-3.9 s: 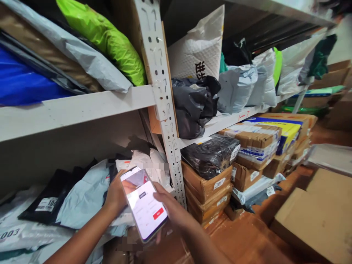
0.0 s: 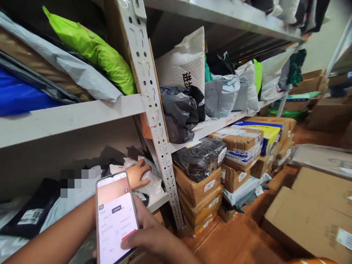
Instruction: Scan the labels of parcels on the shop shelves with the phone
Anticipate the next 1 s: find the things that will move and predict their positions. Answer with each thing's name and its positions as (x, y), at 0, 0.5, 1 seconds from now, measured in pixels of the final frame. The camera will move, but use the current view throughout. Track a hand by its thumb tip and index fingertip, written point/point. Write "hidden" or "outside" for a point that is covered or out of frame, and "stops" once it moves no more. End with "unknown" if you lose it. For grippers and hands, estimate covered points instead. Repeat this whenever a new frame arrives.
smartphone: (117, 219) (146, 195) (150, 195)
left hand: (147, 177)/(150, 171) (142, 183)/(141, 189) (140, 182)/(141, 183)
right hand: (118, 258)/(117, 200) (149, 195)/(147, 182) (157, 191)/(150, 181)

